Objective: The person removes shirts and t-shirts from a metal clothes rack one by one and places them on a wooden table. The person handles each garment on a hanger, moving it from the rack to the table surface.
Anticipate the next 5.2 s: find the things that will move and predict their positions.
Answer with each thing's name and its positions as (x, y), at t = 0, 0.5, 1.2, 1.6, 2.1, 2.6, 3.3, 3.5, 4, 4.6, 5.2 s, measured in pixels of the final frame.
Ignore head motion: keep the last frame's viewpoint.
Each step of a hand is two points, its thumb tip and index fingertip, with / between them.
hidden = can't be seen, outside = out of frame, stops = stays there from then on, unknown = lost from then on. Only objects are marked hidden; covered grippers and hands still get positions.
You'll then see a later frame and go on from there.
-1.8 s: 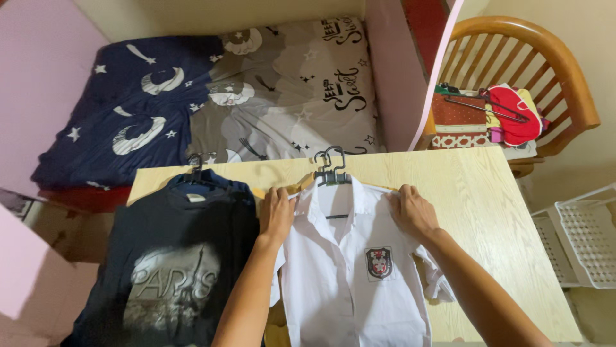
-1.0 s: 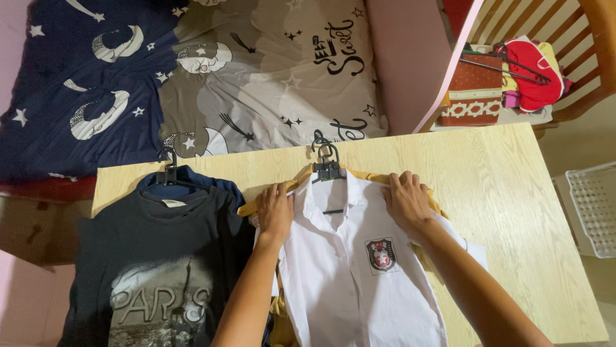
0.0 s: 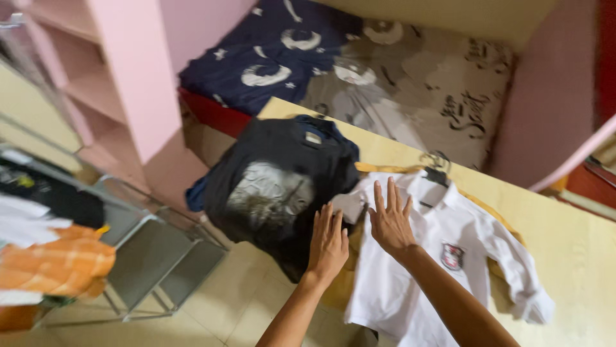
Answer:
black and yellow Brazen jersey on hanger: (53, 196) (53, 196) (53, 196) (53, 196) outside outside outside outside (51, 173) (211, 207) (279, 178)
left hand: (343, 229)/(337, 210) (171, 276)/(136, 253) outside outside outside outside outside outside outside (155, 104)/(147, 100) (277, 109)/(274, 109)
right hand: (370, 213)/(378, 185) (196, 241)/(196, 202) outside outside outside outside outside outside (8, 105)/outside (228, 135)/(221, 118) (326, 126)/(330, 121)

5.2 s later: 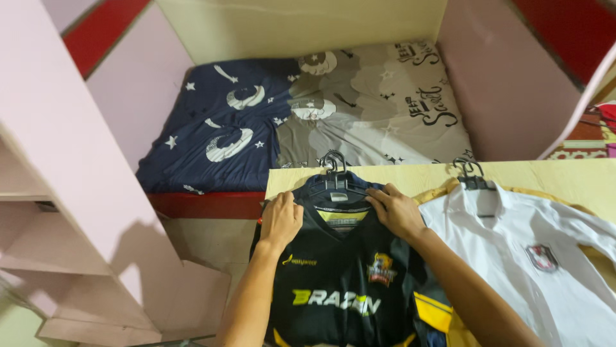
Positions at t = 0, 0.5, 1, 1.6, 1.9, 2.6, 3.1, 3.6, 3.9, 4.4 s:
black and yellow Brazen jersey on hanger: (339, 284) (333, 279) (338, 280) (316, 283) stops
left hand: (297, 201)/(291, 201) (298, 201)/(293, 200) (291, 217)/(283, 212) outside unknown
right hand: (370, 200)/(368, 191) (357, 193)/(358, 189) (340, 191)/(336, 179) outside unknown

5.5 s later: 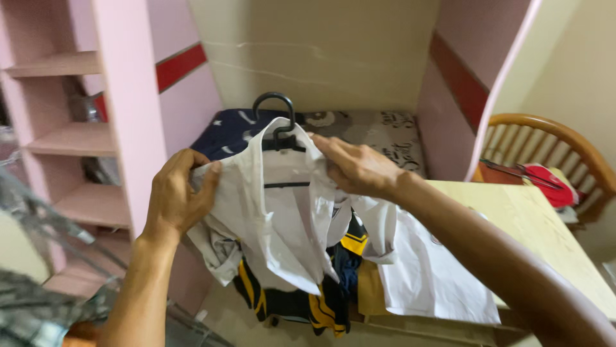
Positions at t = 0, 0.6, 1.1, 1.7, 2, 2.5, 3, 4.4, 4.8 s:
white school shirt with badge and red flag patch, on hanger: (284, 217) (334, 186) (413, 210) (416, 215) (407, 222) (423, 210) stops
green and white plaid shirt on hanger: (43, 308) (43, 308) (43, 308) (43, 308) (43, 308) (43, 308) (43, 308) (7, 295) (31, 285)
left hand: (219, 166)/(207, 165) (309, 130)/(290, 129) (377, 146)/(357, 148) (366, 191)/(363, 187) (362, 203)/(356, 193) (365, 196)/(353, 183) (244, 246)/(223, 230) outside outside
right hand: (333, 167)/(311, 134) (470, 148)/(481, 148) (500, 160)/(499, 154) (438, 180)/(446, 185) (429, 190)/(435, 191) (410, 168)/(412, 159) (278, 173)/(277, 152) outside outside

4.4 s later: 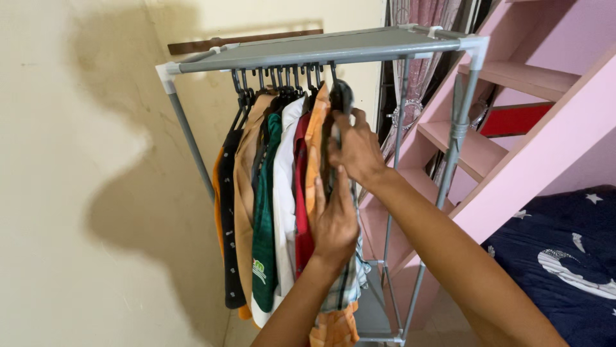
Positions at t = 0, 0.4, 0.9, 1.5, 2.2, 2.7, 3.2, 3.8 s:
green and white plaid shirt on hanger: (346, 222) (347, 225) (338, 221) (396, 286) outside hidden hidden outside
left hand: (347, 203)/(336, 168) (367, 197)/(340, 167) (371, 202)/(343, 165) (384, 177)/(363, 137) outside outside outside outside
right hand: (334, 144)/(337, 112) (343, 147)/(348, 103) (352, 151)/(356, 95) (456, 242)/(454, 178) unknown

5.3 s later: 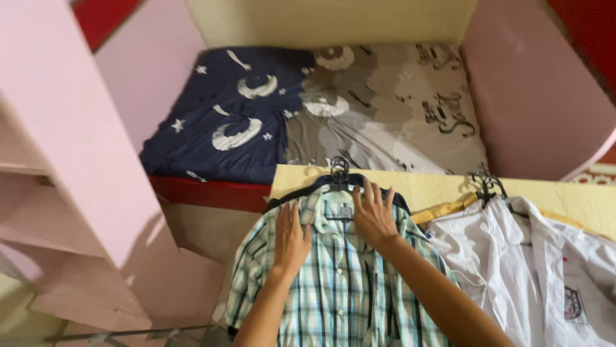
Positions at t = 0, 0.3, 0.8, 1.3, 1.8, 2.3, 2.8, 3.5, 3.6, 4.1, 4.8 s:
green and white plaid shirt on hanger: (339, 275) (352, 281) stops
left hand: (308, 225)/(294, 203) (266, 282)/(245, 258) unknown
right hand: (361, 209)/(358, 185) (298, 235)/(295, 206) unknown

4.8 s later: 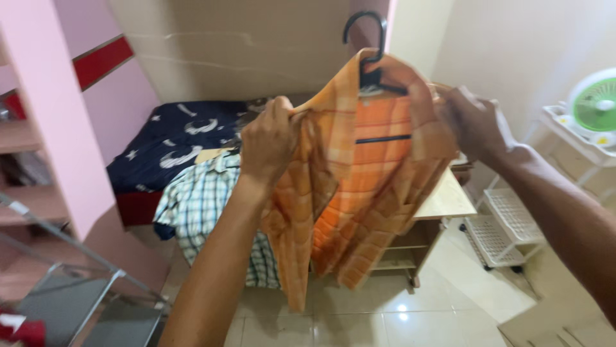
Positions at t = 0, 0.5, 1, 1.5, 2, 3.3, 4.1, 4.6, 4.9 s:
orange plaid shirt on hanger: (351, 178) (490, 152) (466, 151) (446, 148) (438, 163) (447, 159) hidden hidden hidden
left hand: (304, 111)/(287, 111) (452, 62)/(436, 61) (409, 99)/(400, 102) (393, 119)/(385, 121) (392, 139)/(385, 141) (387, 181)/(368, 169) (217, 323)/(177, 328) outside outside
right hand: (440, 106)/(447, 103) (565, 75)/(587, 66) (485, 94)/(493, 90) (455, 109)/(461, 107) (443, 131)/(447, 128) (393, 179)/(387, 160) (250, 275)/(231, 252) (143, 278)/(115, 253) (2, 258)/outside

